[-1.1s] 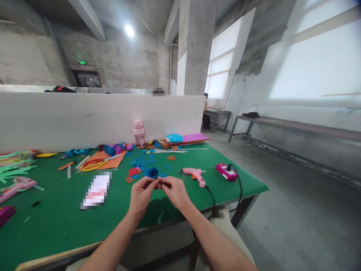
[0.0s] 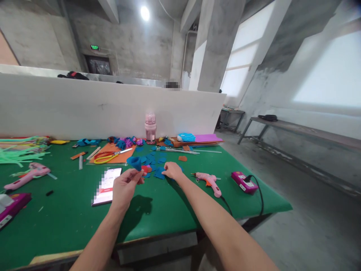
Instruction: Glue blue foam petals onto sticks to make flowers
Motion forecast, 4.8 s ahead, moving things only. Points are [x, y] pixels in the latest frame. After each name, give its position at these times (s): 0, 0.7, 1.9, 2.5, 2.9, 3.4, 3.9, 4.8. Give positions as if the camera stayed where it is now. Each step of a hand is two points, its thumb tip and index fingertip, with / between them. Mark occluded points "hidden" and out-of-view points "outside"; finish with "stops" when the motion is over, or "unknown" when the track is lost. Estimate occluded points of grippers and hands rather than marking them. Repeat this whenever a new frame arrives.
blue foam flower on a stick: [135, 163] [133, 162] [136, 162] [146, 162] [153, 165] [168, 175] [168, 174] [173, 178]
blue foam petal: hidden [162, 162] [154, 162] [163, 164] [171, 179] [179, 197] stops
left hand: [143, 173]/[143, 175] [139, 173]/[137, 174] [141, 173]/[140, 173] [147, 173]/[147, 175] [161, 179]/[158, 175] [174, 186]/[172, 190] [176, 190]/[172, 191] [174, 192]/[169, 193]
right hand: [163, 173]/[164, 171] [167, 167]/[166, 166] [159, 161]/[156, 159] [167, 164]/[166, 163] [173, 179]/[172, 172] [182, 198]/[179, 185] [183, 197]/[178, 185] [185, 194]/[182, 187]

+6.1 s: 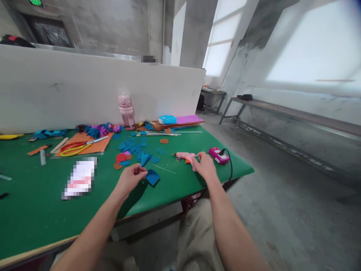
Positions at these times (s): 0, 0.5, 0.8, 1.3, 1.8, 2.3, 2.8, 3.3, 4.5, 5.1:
pink hot glue gun: [188, 157] [187, 157] [182, 154] [171, 169] [169, 171] [166, 173] [165, 173] [165, 173] [170, 169] [166, 173]
right hand: [192, 156]/[195, 155] [191, 160]/[191, 163] [185, 166]/[184, 162] [174, 174]/[172, 179] [171, 178]/[169, 177] [170, 180]/[166, 178] [169, 181]/[164, 177] [168, 181]/[164, 176] [172, 176]/[171, 177] [168, 180]/[165, 176]

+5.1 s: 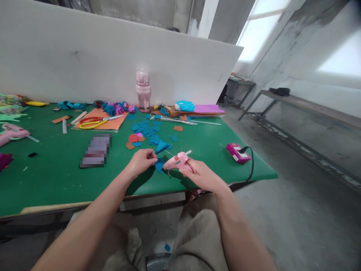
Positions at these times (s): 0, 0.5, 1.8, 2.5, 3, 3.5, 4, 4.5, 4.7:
blue foam flower on a stick: [161, 147] [162, 146] [162, 147] [162, 147] [162, 147] [159, 145] [152, 138] [135, 130] [141, 131]
blue foam petal: [160, 165] [160, 165] [160, 165] [160, 166] [161, 166] [160, 165] [159, 160] [150, 149] [153, 153]
pink hot glue gun: [178, 160] [181, 159] [179, 160] [181, 159] [183, 157] [201, 150] [196, 151] [201, 154] [201, 154]
left hand: [157, 160]/[155, 161] [157, 160]/[155, 162] [157, 160]/[155, 162] [158, 160]/[155, 162] [158, 160]/[155, 162] [158, 158]/[154, 159] [157, 154]/[151, 155] [147, 146]/[144, 146] [150, 148]/[147, 148]
right hand: [181, 169]/[177, 163] [183, 166]/[180, 161] [182, 168]/[178, 161] [184, 166]/[179, 159] [185, 164]/[183, 165] [201, 152]/[200, 157] [198, 146]/[200, 149] [161, 153]/[159, 149] [158, 156]/[157, 150]

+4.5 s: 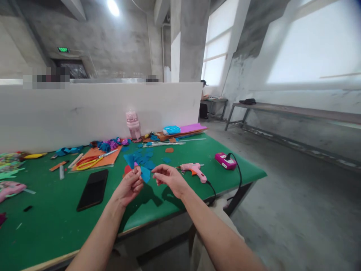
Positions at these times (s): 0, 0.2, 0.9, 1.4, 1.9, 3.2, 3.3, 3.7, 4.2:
blue foam petal: [146, 175] [148, 178] [148, 177] [150, 176] [152, 172] [160, 167] [160, 167] [159, 171] [150, 168]
right hand: [155, 175]/[153, 173] [152, 178]/[151, 174] [154, 175]/[154, 175] [155, 173]/[155, 176] [159, 167]/[158, 170] [163, 161]/[164, 164] [163, 161]/[165, 162] [163, 166]/[157, 162] [158, 164]/[157, 163]

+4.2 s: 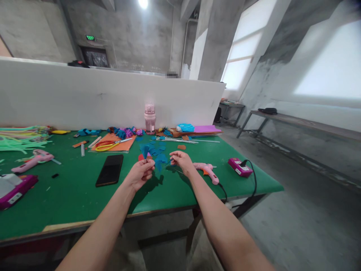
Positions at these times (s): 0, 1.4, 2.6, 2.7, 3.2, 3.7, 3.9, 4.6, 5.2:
blue foam flower on a stick: [144, 151] [142, 150] [167, 151] [168, 152] [169, 153] [170, 154] [169, 154] [171, 158] [172, 156]
blue foam petal: [164, 159] [160, 167] [181, 160] stops
left hand: [156, 162]/[152, 164] [153, 164]/[151, 164] [170, 163]/[173, 166] [171, 164]/[174, 167] [174, 165]/[177, 168] [175, 167]/[178, 169] [175, 167]/[176, 169] [176, 168]/[176, 173] [175, 169]/[178, 170]
right hand: [172, 157]/[171, 156] [170, 162]/[168, 161] [185, 154]/[185, 157] [185, 153]/[185, 156] [184, 154]/[184, 157] [185, 153]/[185, 157] [186, 153]/[186, 157] [184, 153]/[184, 156] [182, 155]/[182, 157]

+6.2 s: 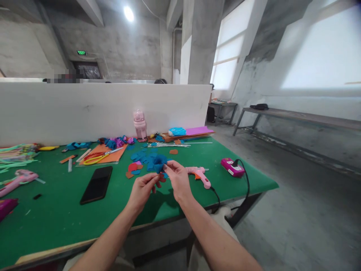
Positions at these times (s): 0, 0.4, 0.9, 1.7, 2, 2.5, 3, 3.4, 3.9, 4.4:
blue foam flower on a stick: [158, 164] [158, 164] [159, 164] [153, 163] [156, 160] [150, 165] stops
blue foam petal: [161, 163] [162, 163] [162, 163] [155, 162] [158, 159] [152, 164] stops
left hand: [161, 177]/[165, 177] [161, 177]/[165, 178] [161, 178]/[165, 178] [159, 175]/[163, 176] [153, 173]/[156, 172] [149, 171]/[151, 167] [151, 170]/[150, 168] [151, 171]/[149, 173] stops
right hand: [163, 165]/[164, 167] [164, 165]/[163, 168] [164, 165]/[164, 167] [155, 172]/[154, 173] [158, 169]/[158, 171] [152, 174]/[153, 176] stops

